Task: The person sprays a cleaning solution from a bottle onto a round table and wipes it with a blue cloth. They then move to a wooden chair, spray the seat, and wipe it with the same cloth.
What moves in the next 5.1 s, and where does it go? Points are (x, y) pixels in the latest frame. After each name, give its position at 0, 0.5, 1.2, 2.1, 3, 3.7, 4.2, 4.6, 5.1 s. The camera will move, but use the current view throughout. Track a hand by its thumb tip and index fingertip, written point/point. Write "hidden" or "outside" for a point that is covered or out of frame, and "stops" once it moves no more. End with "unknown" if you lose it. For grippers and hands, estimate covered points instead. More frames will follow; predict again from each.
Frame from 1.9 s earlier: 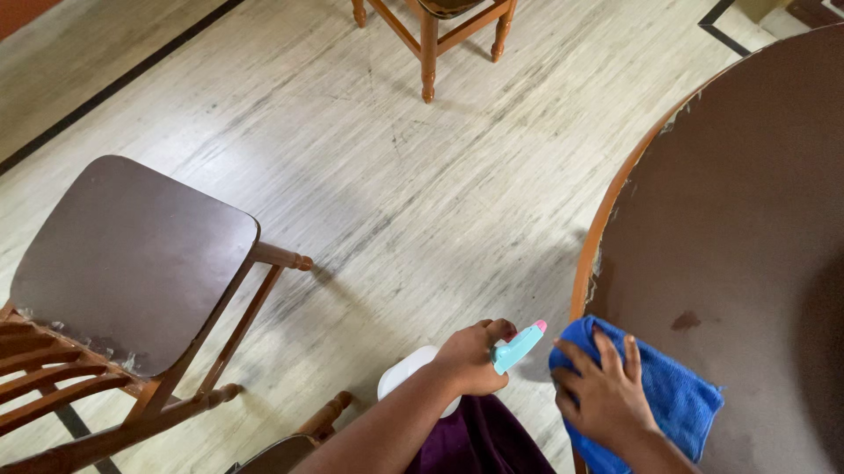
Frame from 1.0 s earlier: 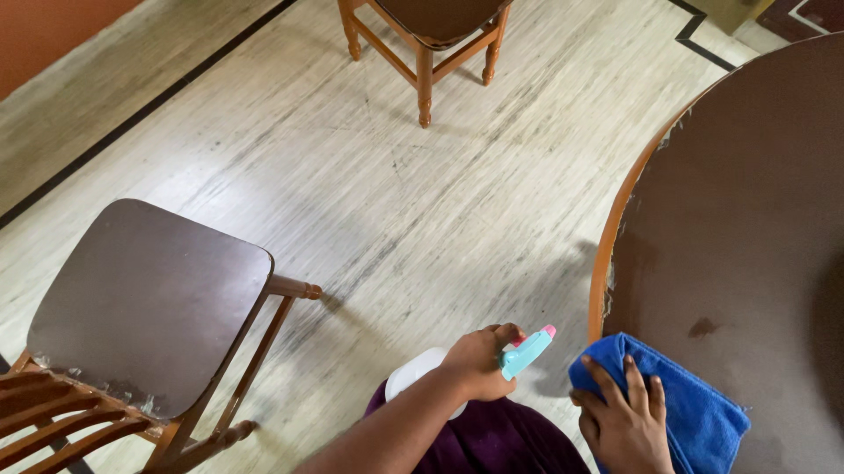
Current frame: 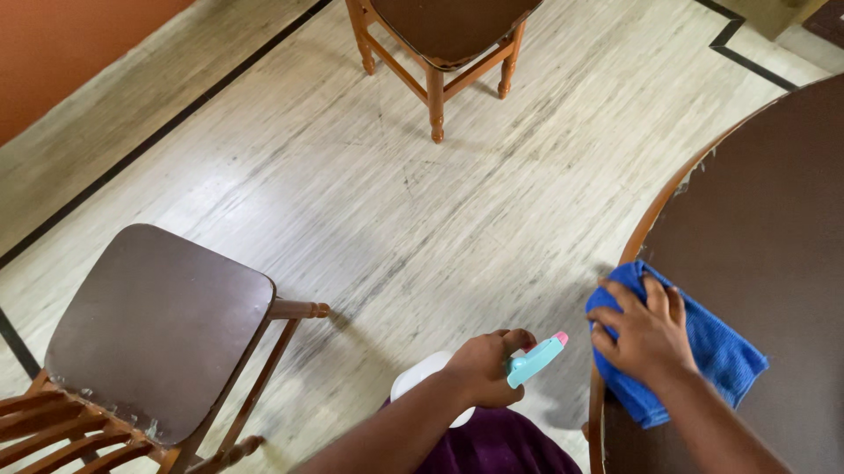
white spray bottle with turquoise head: (525, 366) (527, 334) (557, 310) (582, 256) (579, 205) (608, 191) (604, 146) (630, 123) (691, 135)
blue cloth: (675, 342) (675, 351) (671, 365) (673, 349) (748, 204) (685, 302) (761, 197) (794, 172) (711, 238)
left hand: (510, 389)/(529, 346) (515, 347)/(532, 312) (543, 320)/(560, 291) (556, 262)/(581, 244) (567, 212)/(591, 192) (581, 187)/(616, 180) (589, 147)/(614, 137) (617, 124)/(640, 115) (667, 129)/(692, 130)
right hand: (595, 329)/(591, 314) (593, 339)/(587, 321) (584, 359)/(578, 342) (584, 339)/(580, 328) (681, 180)/(681, 180) (599, 285)/(603, 274) (696, 169)/(699, 168) (732, 143)/(730, 146) (631, 212)/(638, 212)

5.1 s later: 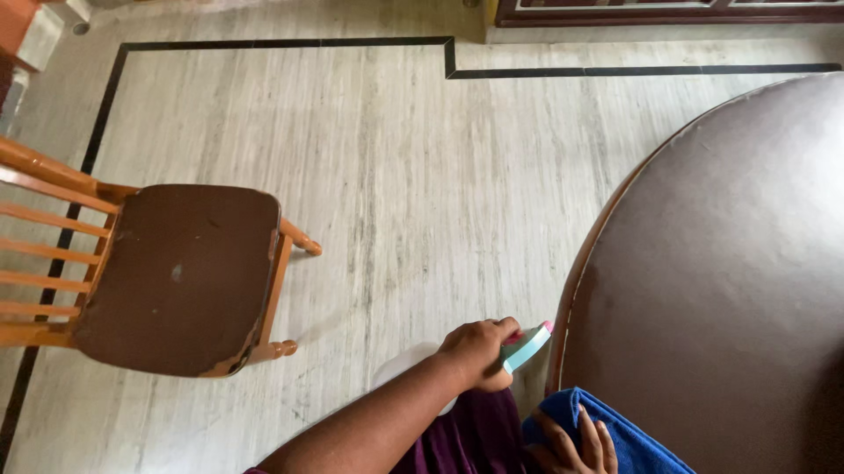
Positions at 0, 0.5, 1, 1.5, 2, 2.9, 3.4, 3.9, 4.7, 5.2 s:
white spray bottle with turquoise head: (518, 354) (514, 329) (524, 276) (545, 248) (528, 223) (587, 180) (575, 145) (586, 124) (676, 106) (702, 68)
blue cloth: (609, 436) (623, 337) (633, 309) (622, 337) (690, 207) (623, 296) (683, 222) (760, 159) (668, 219) (743, 157)
left hand: (495, 369)/(513, 337) (504, 346)/(517, 307) (511, 289)/(528, 260) (532, 256)/(547, 236) (513, 229)/(533, 209) (567, 186)/(585, 171) (560, 148)/(585, 136) (578, 129)/(601, 116) (666, 111)/(694, 100) (692, 73)/(727, 64)
right hand: (528, 451)/(533, 440) (548, 320)/(545, 302) (561, 285)/(559, 272) (533, 328)/(537, 315) (630, 178)/(633, 171) (547, 285)/(553, 279) (623, 198)/(621, 192) (702, 127)/(710, 121) (596, 186)/(601, 183) (681, 128)/(684, 121)

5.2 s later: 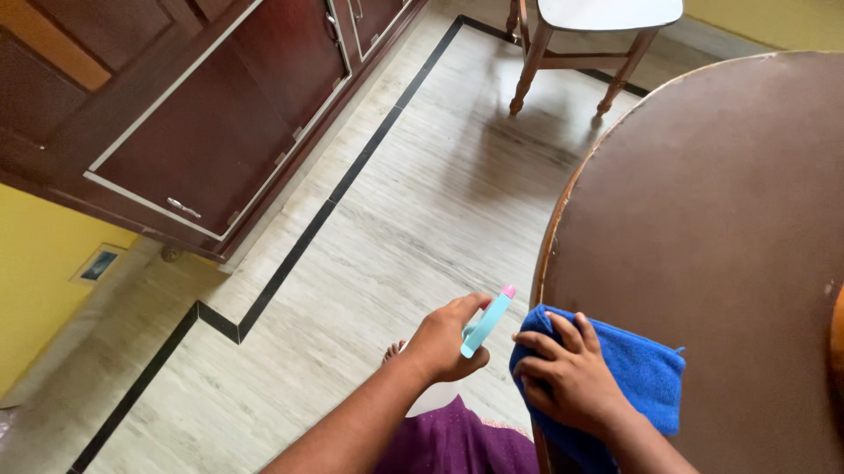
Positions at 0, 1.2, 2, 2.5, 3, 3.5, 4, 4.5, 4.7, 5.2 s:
white spray bottle with turquoise head: (480, 330) (449, 251) (471, 209) (502, 179) (546, 144) (550, 139) (563, 114) (586, 85) (595, 77) (591, 73)
blue cloth: (604, 377) (608, 351) (613, 260) (665, 169) (615, 243) (605, 257) (619, 219) (670, 150) (722, 127) (771, 130)
left hand: (481, 347)/(491, 301) (440, 265)/(464, 228) (463, 224)/(488, 187) (493, 189)/(517, 161) (540, 157)/(562, 130) (544, 151)/(567, 127) (561, 124)/(584, 103) (583, 97)/(612, 72) (588, 85)/(616, 69) (582, 77)/(611, 66)
right hand: (526, 382)/(519, 369) (529, 369)/(528, 357) (547, 255)/(541, 243) (613, 139)/(607, 141) (537, 237)/(541, 223) (525, 248)/(530, 236) (551, 204)/(551, 194) (614, 127)/(614, 123) (665, 104)/(663, 103) (722, 96)/(721, 103)

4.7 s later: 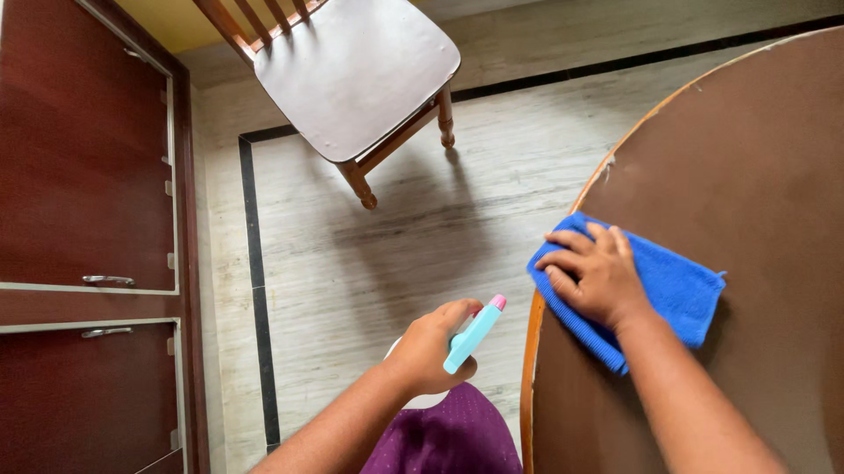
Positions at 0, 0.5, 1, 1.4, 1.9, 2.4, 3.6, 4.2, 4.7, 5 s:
white spray bottle with turquoise head: (466, 344) (455, 330) (467, 296) (503, 281) (492, 223) (515, 165) (592, 106) (644, 60) (630, 38) (631, 27)
blue cloth: (630, 286) (662, 214) (610, 358) (614, 371) (624, 304) (688, 191) (648, 223) (683, 176) (818, 109) (820, 115)
left hand: (467, 365)/(480, 310) (450, 345)/(468, 298) (463, 316)/(482, 266) (483, 302)/(503, 264) (479, 244)/(509, 197) (502, 182)/(536, 143) (584, 123)/(617, 89) (630, 71)/(669, 47) (620, 40)/(657, 32) (620, 29)/(655, 21)
right hand: (549, 276)/(544, 267) (584, 188)/(584, 184) (519, 356)/(520, 336) (520, 371)/(522, 350) (537, 302)/(536, 285) (609, 175)/(606, 167) (565, 194)/(567, 189) (610, 140)/(613, 143) (763, 71)/(758, 76) (760, 79)/(760, 86)

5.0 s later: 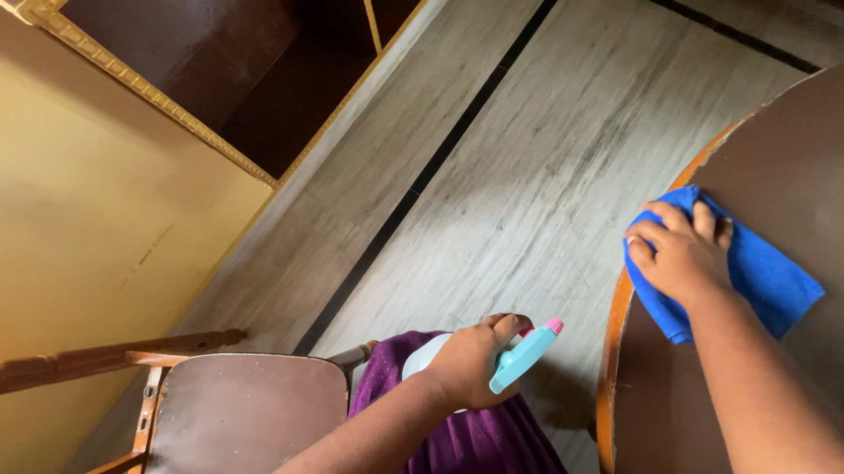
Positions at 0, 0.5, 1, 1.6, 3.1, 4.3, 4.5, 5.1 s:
white spray bottle with turquoise head: (516, 362) (577, 321) (580, 277) (578, 223) (657, 163) (662, 82) (668, 64) (678, 35)
blue cloth: (720, 267) (692, 369) (694, 339) (777, 194) (768, 208) (782, 176) (782, 175) outside
left hand: (510, 379)/(528, 330) (557, 341)/(574, 295) (566, 289)/(596, 244) (571, 234)/(593, 194) (642, 172)/(672, 143) (652, 92)/(697, 64) (662, 78)/(706, 47) (674, 43)/(716, 26)
right hand: (631, 242)/(633, 239) (595, 352)/(595, 339) (599, 320)/(597, 306) (703, 163)/(697, 153) (672, 196)/(669, 178) (696, 155)/(702, 144) (696, 153)/(701, 143) (777, 111)/(777, 106)

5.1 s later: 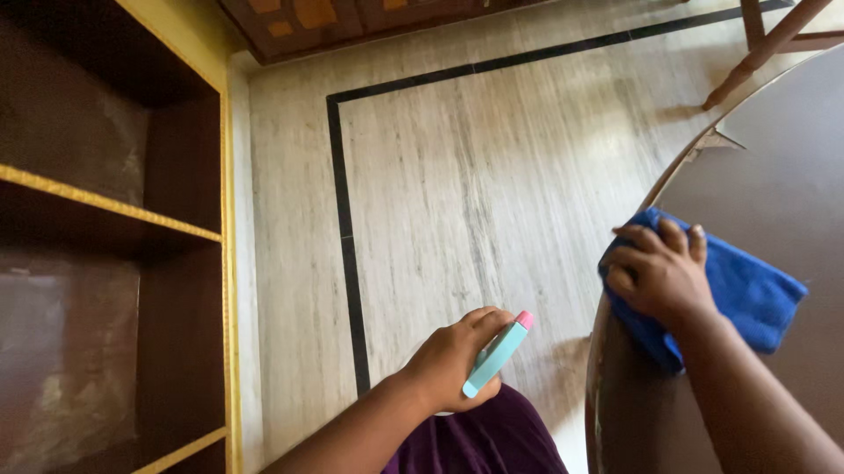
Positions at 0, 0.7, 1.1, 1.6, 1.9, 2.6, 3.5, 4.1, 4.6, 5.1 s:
white spray bottle with turquoise head: (489, 365) (525, 288) (573, 265) (594, 238) (615, 207) (624, 167) (654, 134) (638, 88) (692, 27) outside
blue cloth: (702, 284) (710, 267) (680, 342) (683, 337) (712, 262) (820, 146) (731, 218) (722, 219) (768, 171) outside
left hand: (493, 380)/(512, 322) (526, 301)/(548, 250) (569, 280)/(592, 242) (597, 252)/(630, 208) (618, 214)/(652, 176) (617, 169)/(657, 147) (639, 137)/(672, 119) (628, 96)/(679, 73) (684, 39)/(742, 7) outside
right hand: (612, 274)/(605, 261) (616, 257)/(614, 246) (579, 329)/(581, 318) (583, 318)/(580, 298) (620, 242)/(618, 225) (746, 111)/(740, 102) (637, 201)/(644, 185) (636, 196)/(642, 181) (687, 146)/(685, 134) (814, 76)/(814, 76)

